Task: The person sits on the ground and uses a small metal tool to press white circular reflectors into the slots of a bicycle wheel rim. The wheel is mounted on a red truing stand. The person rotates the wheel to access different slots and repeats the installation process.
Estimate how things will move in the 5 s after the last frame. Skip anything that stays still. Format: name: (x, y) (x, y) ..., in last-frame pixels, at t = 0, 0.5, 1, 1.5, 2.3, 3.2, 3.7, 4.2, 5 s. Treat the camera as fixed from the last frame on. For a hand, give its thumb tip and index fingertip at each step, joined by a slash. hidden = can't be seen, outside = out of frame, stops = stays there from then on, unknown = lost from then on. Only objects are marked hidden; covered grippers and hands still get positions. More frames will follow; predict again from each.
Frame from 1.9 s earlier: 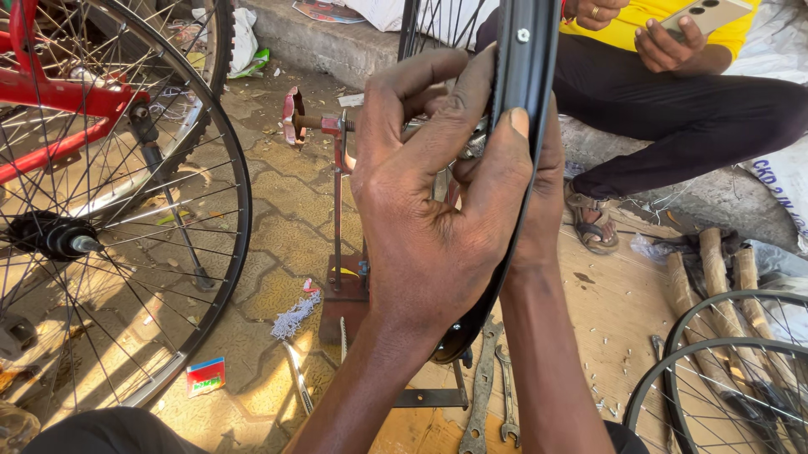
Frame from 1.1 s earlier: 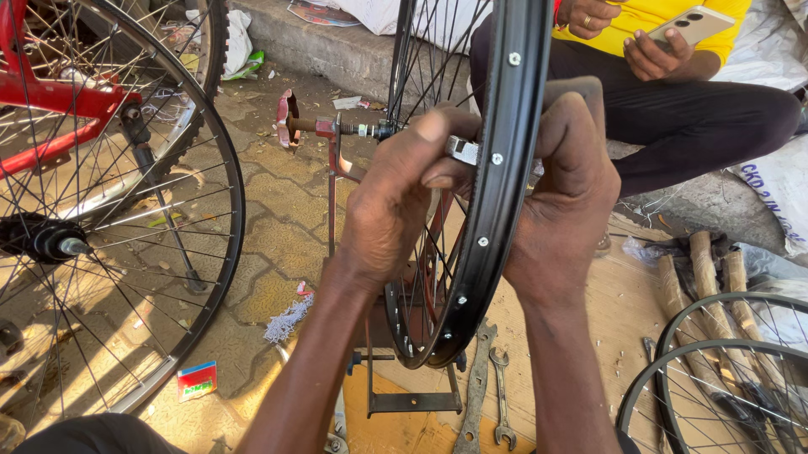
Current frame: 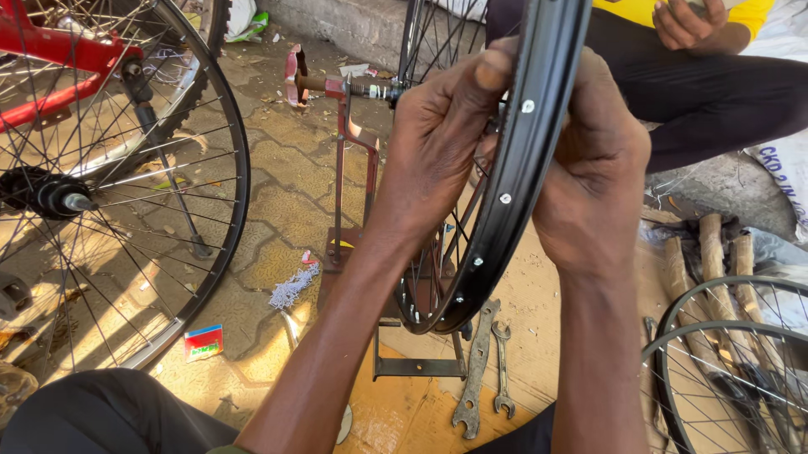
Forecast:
black spoked bicycle wheel without tire: (486, 139) (486, 139) (495, 140) (501, 133) (490, 129) (487, 126) (512, 134) (489, 150) (482, 177)
small silver spoke key: (495, 124) (499, 99) (497, 138) (502, 126) (499, 117) (498, 108) hidden hidden (486, 280)
left hand: (484, 82)/(528, 94) (488, 267)/(475, 211) (525, 150)/(504, 55) (532, 143)/(511, 48) (463, 98)/(516, 110) (476, 68)/(503, 139) (557, 120)/(526, 32) (430, 297)/(428, 296) (398, 269)/(410, 265)
right hand: (476, 144)/(519, 51) (464, 121)/(521, 56) (514, 147)/(514, 128) (508, 122)/(528, 100) (462, 129)/(542, 120) (492, 147)/(525, 152) (513, 153)/(533, 142) (490, 229)/(498, 224) (472, 286)/(470, 286)

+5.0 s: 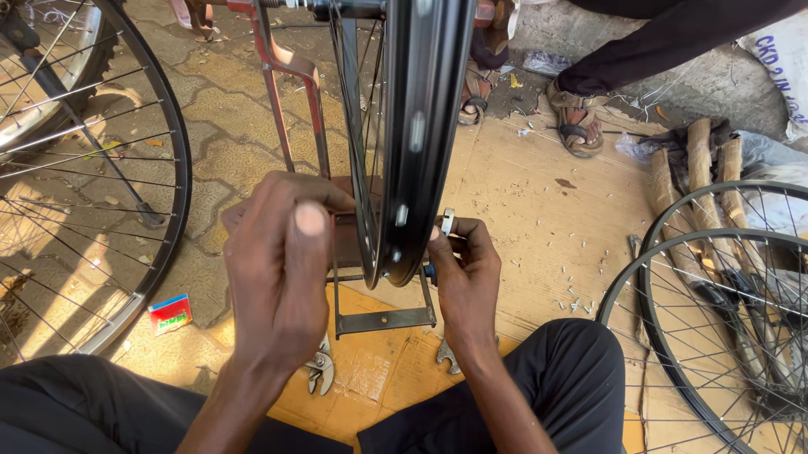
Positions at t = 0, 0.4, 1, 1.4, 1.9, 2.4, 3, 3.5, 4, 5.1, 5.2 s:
black spoked bicycle wheel without tire: (404, 95) (409, 97) (409, 86) (397, 79) (402, 65) (404, 70) (274, 63) (282, 75) (304, 67) (327, 66) (306, 71)
small silver spoke key: (447, 223) (456, 232) (471, 234) (461, 239) (473, 241) (486, 244) (474, 239) (468, 246) stops
left hand: (314, 214)/(340, 211) (306, 217)/(316, 236) (311, 195)/(331, 212) (365, 194)/(347, 103) (439, 166)/(422, 65) (311, 191)/(346, 224) (375, 156)/(361, 99) (432, 127)/(424, 89) (428, 144)/(441, 121) (410, 174)/(400, 198) (398, 165)/(379, 177)
right hand: (432, 232)/(431, 233) (447, 237)/(443, 241) (450, 246)/(445, 244) (452, 245)/(444, 251) (453, 253)/(447, 257) (476, 253)/(469, 251) (465, 241)/(460, 246) (459, 246)/(455, 246) stops

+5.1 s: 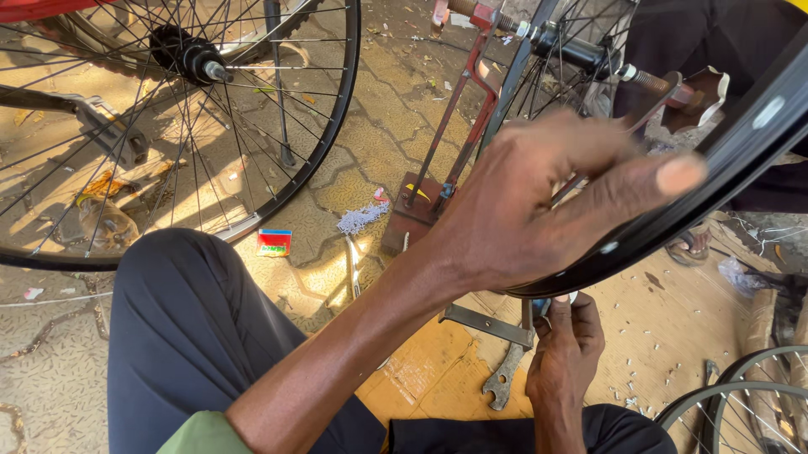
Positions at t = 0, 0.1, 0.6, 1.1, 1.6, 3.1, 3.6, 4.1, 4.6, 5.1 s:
black spoked bicycle wheel without tire: (619, 107) (621, 107) (621, 108) (657, 107) (585, 114) (666, 42) (667, 44) (662, 39) (666, 32) (652, 46)
small silver spoke key: (571, 298) (571, 298) (569, 301) (571, 299) (591, 274) (661, 33) (685, 27) (695, 12) (677, 34) (660, 54)
left hand: (675, 221)/(608, 235) (703, 212)/(614, 211) (725, 225)/(608, 219) (709, 194)/(644, 202) (482, 302)/(485, 264) (624, 174)/(645, 64) (627, 184)/(645, 60) (614, 192)/(629, 81) (622, 205)/(604, 83) (593, 212)/(613, 106)
right hand: (562, 294)/(556, 298) (563, 293)/(555, 298) (561, 295)/(556, 289) (561, 297)/(551, 298) (572, 283)/(582, 273) (664, 58)/(681, 4) (643, 11)/(736, 50) (689, 69)/(739, 77) (686, 89)/(748, 40) (692, 30)/(667, 10)

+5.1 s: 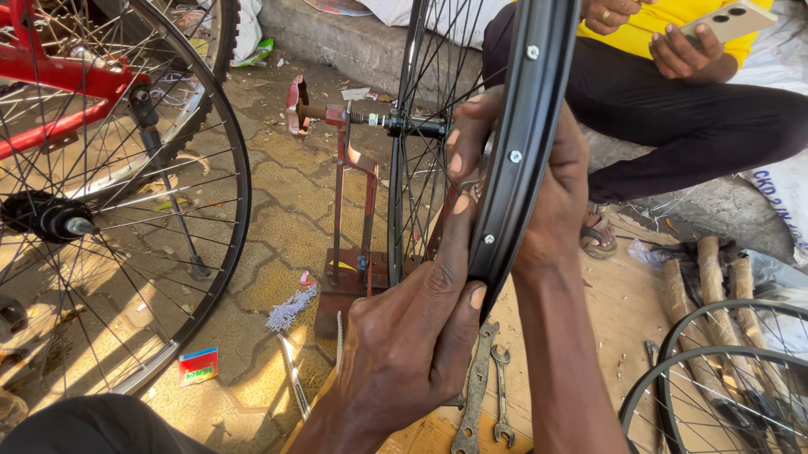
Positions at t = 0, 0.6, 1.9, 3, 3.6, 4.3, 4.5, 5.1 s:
small silver spoke key: (487, 151) (491, 126) (494, 160) hidden (490, 134) (494, 125) (496, 145) (489, 144)
left hand: (478, 285)/(462, 203) (480, 277)/(463, 192) (479, 292)/(467, 211) (485, 278)/(447, 191) (482, 271)/(458, 182) (484, 274)/(464, 184) (484, 279)/(465, 188) (489, 286)/(471, 194)
right hand: (502, 132)/(481, 118) (469, 159)/(546, 154) (489, 171)/(492, 122) (492, 164)/(531, 158) (473, 160)/(498, 97) (500, 176)/(544, 157) (485, 173)/(530, 175) (492, 177)/(486, 127)

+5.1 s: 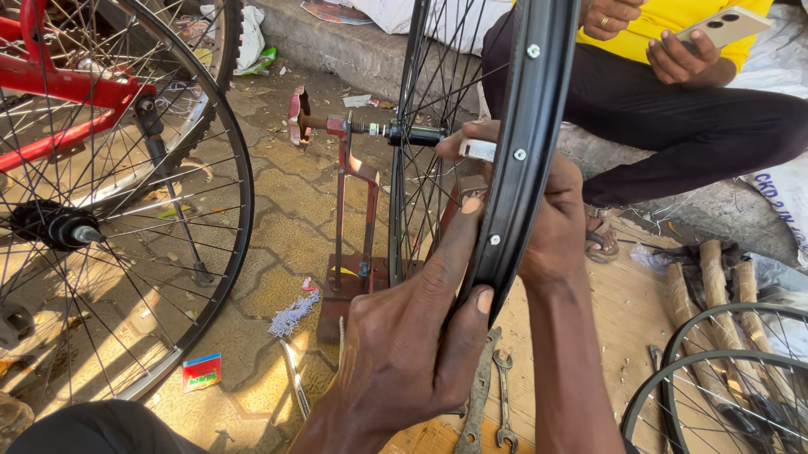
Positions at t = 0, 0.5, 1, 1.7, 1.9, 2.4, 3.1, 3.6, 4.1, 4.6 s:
small silver spoke key: (478, 150) (487, 125) (485, 158) (489, 134) (485, 157) (479, 148) (503, 122) (485, 160) (490, 164) (482, 164)
left hand: (479, 290)/(459, 200) (478, 278)/(454, 197) (484, 283)/(458, 195) (483, 291)/(461, 205) (479, 288)/(466, 209) (478, 287)/(463, 209) (481, 282)/(464, 199) (478, 284)/(459, 200) (475, 294)/(439, 201) (473, 286)/(462, 207)
right hand: (482, 183)/(475, 133) (472, 136)/(518, 129) (469, 169)/(517, 174) (498, 166)/(498, 134) (509, 136)/(477, 123) (492, 153)/(511, 114) (461, 105)/(535, 163) (480, 171)/(524, 181) (496, 185)/(513, 143) (480, 170)/(494, 108)

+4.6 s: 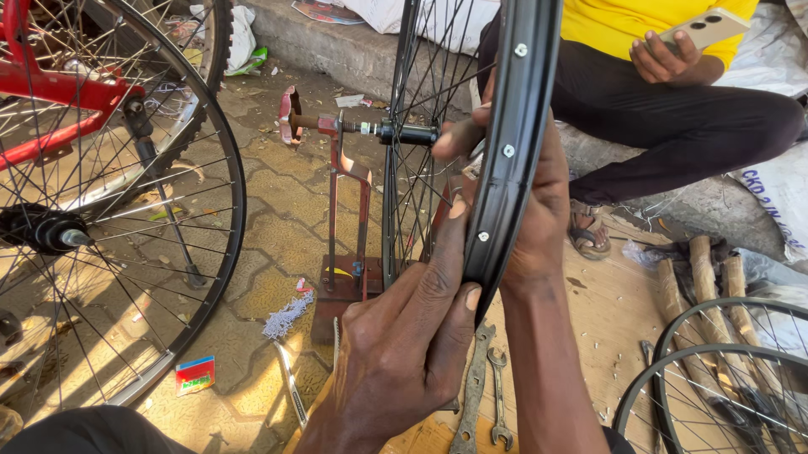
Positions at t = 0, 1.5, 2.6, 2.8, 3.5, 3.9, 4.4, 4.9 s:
black spoked bicycle wheel without tire: (465, 154) (471, 187) (464, 223) (460, 221) (462, 220) (457, 230) (460, 225) (461, 211)
small silver spoke key: (475, 164) (483, 375) (471, 368) (470, 367) (478, 370) (479, 382) (434, 395) (425, 403)
left hand: (468, 287)/(455, 208) (385, 332)/(404, 308) (482, 320)/(439, 313) (476, 324)/(433, 319) (428, 345)/(412, 309) (482, 314)/(443, 320) (480, 305)/(454, 315) (459, 341)/(459, 330)
right hand: (473, 170)/(486, 108) (463, 396)/(476, 391) (452, 390)/(467, 375) (452, 389)/(467, 376) (458, 389)/(470, 376) (478, 388)/(468, 387) (429, 404)/(418, 401) (418, 411)/(412, 417)

